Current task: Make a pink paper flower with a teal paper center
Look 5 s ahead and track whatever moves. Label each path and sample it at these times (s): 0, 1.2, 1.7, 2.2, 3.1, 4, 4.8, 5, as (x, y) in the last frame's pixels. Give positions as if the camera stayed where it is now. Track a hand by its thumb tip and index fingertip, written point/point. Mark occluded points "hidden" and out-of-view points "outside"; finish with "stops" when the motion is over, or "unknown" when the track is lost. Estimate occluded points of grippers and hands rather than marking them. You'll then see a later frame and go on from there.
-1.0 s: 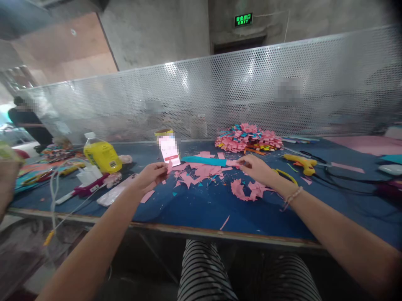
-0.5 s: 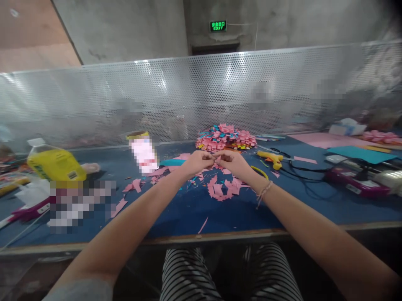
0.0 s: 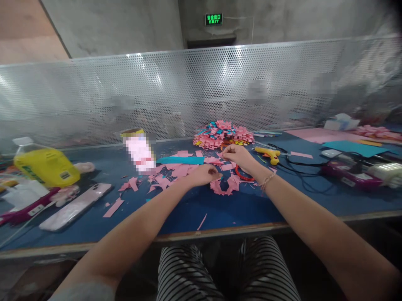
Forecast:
pink folded paper ring: (224, 184) (211, 172) stops
yellow hot glue gun: (269, 154) (269, 154) (265, 152) (252, 153) (223, 154) (227, 153) stops
left hand: (220, 175)/(218, 176) (205, 168)/(205, 169) (205, 170)/(206, 168) (205, 172)/(200, 167) stops
right hand: (222, 156)/(224, 156) (231, 166)/(230, 168) (263, 156)/(268, 156) unknown

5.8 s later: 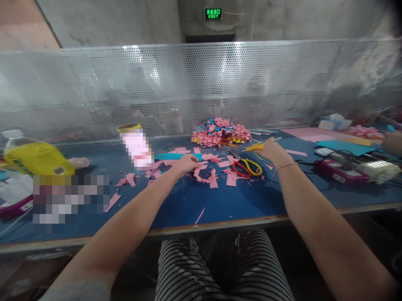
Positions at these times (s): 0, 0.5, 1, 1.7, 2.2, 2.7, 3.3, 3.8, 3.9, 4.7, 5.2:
left hand: (201, 168)/(199, 164) (203, 168)/(202, 167) (204, 166)/(204, 164) (203, 163)/(202, 162) (207, 159)/(207, 158) (208, 159)/(209, 159) (208, 159)/(209, 159) (209, 159)/(210, 159) (211, 160)/(211, 160) (211, 156)/(208, 159) (206, 154)/(203, 156)
right hand: (252, 150)/(258, 145) (229, 172)/(229, 173) (229, 165)/(224, 168) (223, 161)/(221, 162) (213, 158)/(214, 157) (213, 158)/(214, 158) (215, 158)/(218, 156) (215, 158)/(218, 156) (214, 157)/(218, 156) (212, 157)/(216, 155) (219, 148)/(220, 148)

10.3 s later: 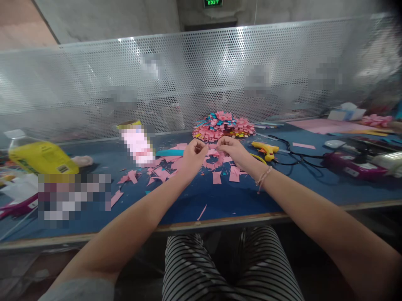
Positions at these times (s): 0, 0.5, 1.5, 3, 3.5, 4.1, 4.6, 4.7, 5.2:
pink folded paper ring: (212, 157) (213, 158) (214, 160) (206, 144) (210, 150) (185, 144) (197, 143) (204, 145) (209, 149)
left hand: (207, 148)/(205, 150) (208, 148)/(206, 150) (207, 149)/(206, 151) (198, 141)/(196, 142) (205, 146)/(201, 147) (179, 141)/(178, 144) (192, 143)/(189, 143) (197, 145)/(194, 145) (204, 148)/(201, 149)
right hand: (217, 148)/(220, 148) (217, 149)/(221, 148) (217, 150)/(221, 149) (224, 150)/(223, 145) (220, 155)/(220, 155) (247, 122)/(248, 121) (227, 150)/(219, 150) (219, 149)/(213, 146) (218, 148)/(214, 151)

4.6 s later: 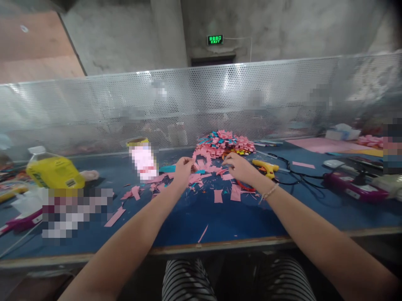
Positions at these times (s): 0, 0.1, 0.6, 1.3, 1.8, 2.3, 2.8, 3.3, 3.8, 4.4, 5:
pink folded paper ring: (201, 161) (208, 162) (212, 167) (213, 169) (212, 162) (215, 164) (219, 167) (210, 162) (212, 163) (206, 159) (214, 163)
left hand: (196, 160)/(193, 160) (201, 162)/(198, 162) (207, 165)/(204, 166) (210, 165)/(208, 167) (206, 163)/(202, 164) (208, 165)/(205, 165) (212, 167)/(208, 168) (201, 163)/(200, 163) (204, 163)/(201, 162) (199, 160)/(196, 160) (207, 164)/(204, 163)
right hand: (229, 168)/(221, 167) (221, 166)/(215, 164) (221, 166)/(217, 169) (219, 170)/(214, 172) (229, 151)/(229, 156) (216, 165)/(219, 164) (217, 164)/(220, 166) (231, 153)/(233, 155) (226, 165)/(225, 159) (228, 167)/(227, 171) (212, 176)/(210, 177)

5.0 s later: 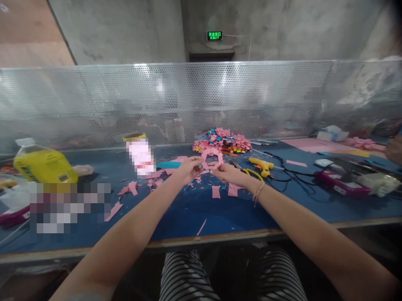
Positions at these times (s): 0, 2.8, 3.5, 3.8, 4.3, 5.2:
pink folded paper ring: (212, 160) (204, 159) (209, 163) (207, 161) stops
left hand: (205, 160)/(202, 159) (196, 158)/(194, 158) (202, 160)/(199, 161) (199, 157)/(197, 158) (198, 155)/(196, 157) (201, 160)/(197, 156)
right hand: (210, 173)/(208, 173) (249, 192)/(240, 189) (213, 160)/(216, 161) (213, 163)/(216, 161) (213, 166)/(215, 160) (217, 161)/(219, 156)

